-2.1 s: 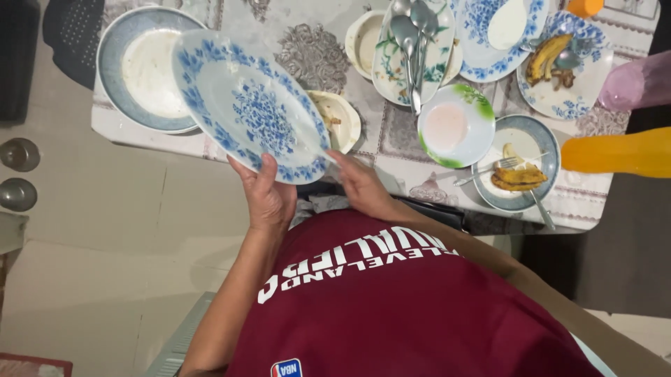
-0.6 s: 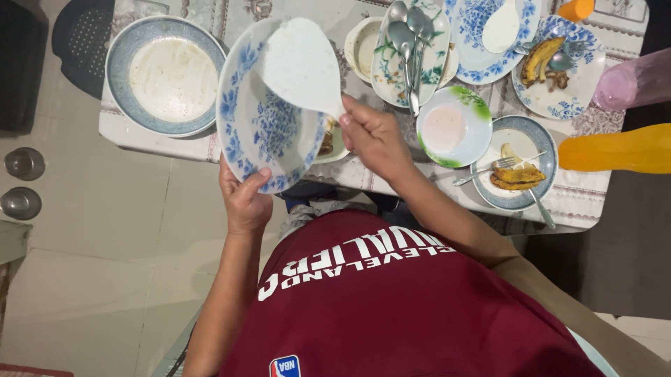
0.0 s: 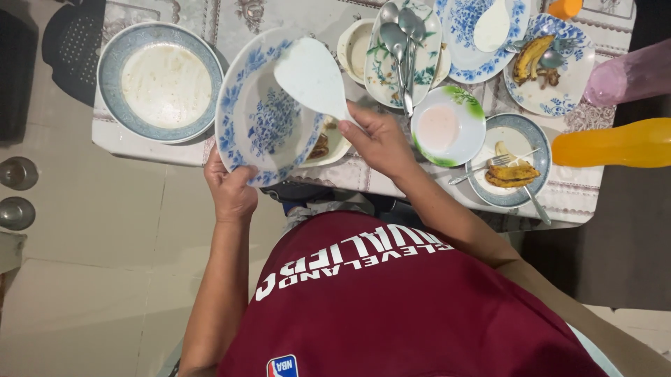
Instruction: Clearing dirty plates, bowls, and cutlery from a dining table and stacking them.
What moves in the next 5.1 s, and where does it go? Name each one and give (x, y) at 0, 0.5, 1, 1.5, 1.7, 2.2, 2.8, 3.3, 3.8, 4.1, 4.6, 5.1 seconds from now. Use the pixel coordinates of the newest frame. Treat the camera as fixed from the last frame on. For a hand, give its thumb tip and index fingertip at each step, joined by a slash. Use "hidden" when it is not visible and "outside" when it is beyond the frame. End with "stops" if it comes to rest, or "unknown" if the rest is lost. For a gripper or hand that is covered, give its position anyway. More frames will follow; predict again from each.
blue floral oval platter: (272, 109) (272, 107) (275, 106) (272, 103) (275, 105) (281, 109) (279, 107) (277, 108) (275, 108) (274, 105) (273, 104) (284, 100)
white rice paddle: (313, 81) (316, 104) (313, 104) (318, 114) (322, 128) (323, 110) (315, 111) (302, 105) (310, 135) (320, 117) stops
left hand: (247, 169)/(243, 138) (247, 166)/(241, 132) (248, 167)/(241, 134) (248, 165)/(242, 135) (248, 165)/(243, 135) (251, 168)/(247, 132) (249, 169)/(247, 134) (248, 169)/(243, 129) (245, 168)/(241, 131) (243, 169)/(241, 130) (244, 168)/(238, 121) (252, 162)/(248, 122)
right hand: (343, 127)/(339, 104) (343, 145)/(337, 123) (342, 144)/(334, 127) (344, 149)/(337, 132) (346, 162)/(339, 151) (349, 153)/(342, 131) (345, 151)/(338, 130) (340, 150)/(331, 126) (342, 168)/(333, 151) (345, 154)/(340, 139) (344, 153)/(343, 139) (344, 154)/(343, 133)

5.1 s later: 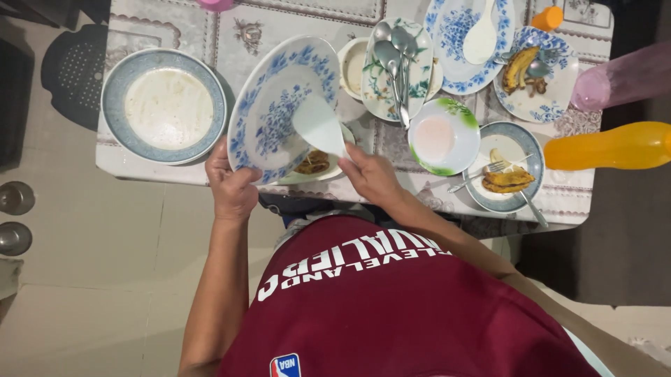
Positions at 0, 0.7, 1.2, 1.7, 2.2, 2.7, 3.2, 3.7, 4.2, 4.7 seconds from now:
blue floral oval platter: (281, 112) (267, 110) (268, 107) (268, 102) (272, 100) (273, 100) (265, 97) (260, 92) (253, 88) (231, 85)
white rice paddle: (320, 127) (316, 133) (311, 133) (305, 134) (317, 120) (316, 127) (310, 159) (320, 147) (317, 140) (324, 132)
left hand: (252, 172)/(247, 134) (242, 173)/(239, 141) (243, 170)/(237, 140) (243, 165)/(238, 132) (246, 166)/(242, 133) (245, 165)/(244, 134) (240, 164)/(233, 124) (231, 161)/(227, 133) (227, 162)/(221, 128) (212, 165)/(206, 133)
right hand: (341, 162)/(339, 141) (341, 165)/(338, 154) (336, 166)/(331, 148) (328, 165)/(324, 150) (337, 156)/(332, 142) (337, 163)/(334, 158) (335, 181)/(335, 170) (340, 174)/(339, 157) (338, 169)/(341, 155) (345, 166)/(344, 154)

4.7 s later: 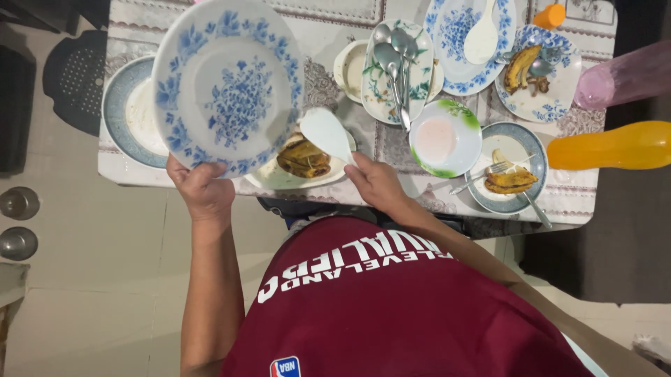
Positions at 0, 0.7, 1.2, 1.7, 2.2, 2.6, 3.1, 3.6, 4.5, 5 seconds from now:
blue floral oval platter: (231, 90) (200, 81) (241, 72) (271, 44) (277, 59) stops
white rice paddle: (326, 134) (339, 137) (340, 145) (350, 147) (338, 145) (333, 92) (326, 110) (350, 118) (451, 135) (474, 157)
gray-blue rimmed round plate: (163, 111) (163, 111) (163, 111) (163, 111) (163, 111) (149, 121) (137, 93) (267, 50) (287, 72) (287, 72)
left hand: (213, 168)/(207, 137) (201, 147)/(191, 121) (253, 99)/(254, 85) (275, 82)/(278, 71) (237, 148)/(241, 144) (191, 168)/(196, 162) (182, 162)/(172, 159) (247, 95)/(247, 95) (237, 122)/(207, 116) (433, 175)/(429, 165)
right hand: (347, 168)/(346, 155) (351, 167)/(347, 161) (355, 175)/(346, 183) (365, 179)/(356, 187) (349, 178)/(341, 182) (341, 136)/(342, 134) (340, 150)/(333, 143) (360, 159)/(352, 154) (442, 164)/(446, 168) (464, 183)/(464, 179)

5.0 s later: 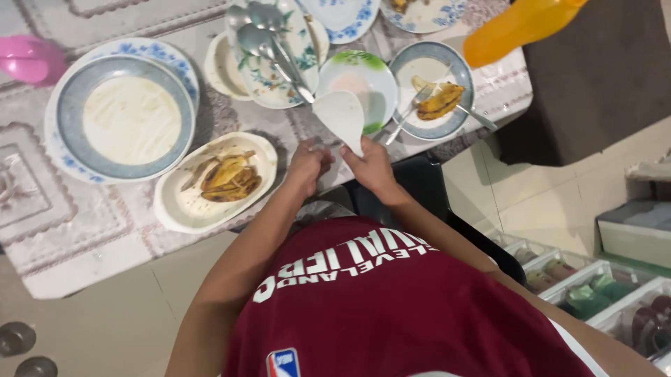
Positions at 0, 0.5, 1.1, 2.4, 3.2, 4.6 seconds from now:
white rice paddle: (341, 117) (352, 125) (240, 130) (221, 163) (163, 132) (131, 149)
white bowl with green pattern: (356, 92) (336, 105) (281, 173) (174, 183) (115, 143) (86, 148)
large metal serving spoon: (266, 53) (266, 53) (266, 53) (266, 53) (266, 53) (251, 86)
bunch of metal spoons: (274, 36) (274, 36) (274, 36) (274, 36) (274, 36) (263, 56)
left hand: (325, 148)/(321, 139) (322, 134)/(312, 116) (253, 209)/(246, 193) (150, 232)/(127, 207) (133, 177)/(105, 184) (237, 125)/(230, 109)
right hand: (343, 148)/(344, 143) (357, 161)/(356, 156) (276, 163)/(266, 148) (257, 182)/(231, 173) (190, 169)/(180, 152) (264, 97)/(275, 75)

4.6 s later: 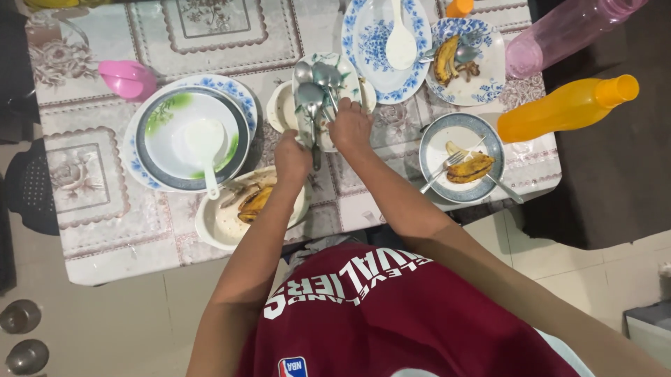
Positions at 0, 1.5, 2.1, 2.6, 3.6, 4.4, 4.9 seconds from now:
green floral oblong dish: (327, 102) (327, 102) (327, 102) (339, 106) (228, 152) (176, 232) (155, 255)
large metal serving spoon: (312, 113) (174, 178) (141, 183) stops
bunch of metal spoons: (328, 89) (210, 137) (177, 143) stops
left hand: (301, 145)/(298, 130) (193, 195)/(184, 185) (198, 193)/(194, 185) (199, 176)/(188, 166) (141, 174)/(133, 168) (126, 259)/(124, 249) (108, 288)/(110, 278)
right hand: (329, 124)/(343, 107) (225, 161)/(228, 147) (312, 161)/(316, 168) (350, 148)/(351, 150) (299, 170)/(296, 171) (249, 155)/(250, 155) (189, 150)/(202, 142)

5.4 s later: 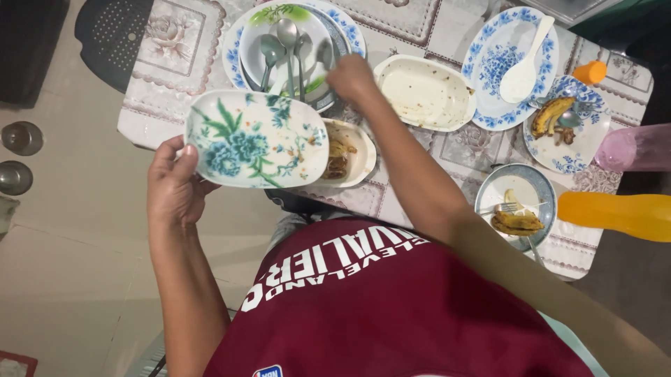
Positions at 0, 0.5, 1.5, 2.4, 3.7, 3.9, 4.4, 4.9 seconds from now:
green floral oblong dish: (257, 139) (317, 128) (331, 127) (327, 126) (333, 122) (315, 109) (363, 86) (409, 93)
metal tablespoon: (326, 58) (358, 144) (347, 168) (355, 160) (351, 177) (373, 168) (442, 91) (472, 102)
left hand: (192, 145)/(193, 137) (274, 120)/(274, 108) (296, 114)/(298, 101) (291, 113)/(294, 100) (284, 105)/(288, 92) (250, 100)/(250, 85) (292, 90)/(292, 72) (265, 106)/(266, 97)
right hand: (329, 74)/(334, 80) (383, 154)/(383, 155) (374, 169)/(372, 166) (385, 163)/(382, 160) (383, 178)/(382, 175) (386, 186)/(388, 179) (412, 117)/(410, 123) (445, 123)/(441, 130)

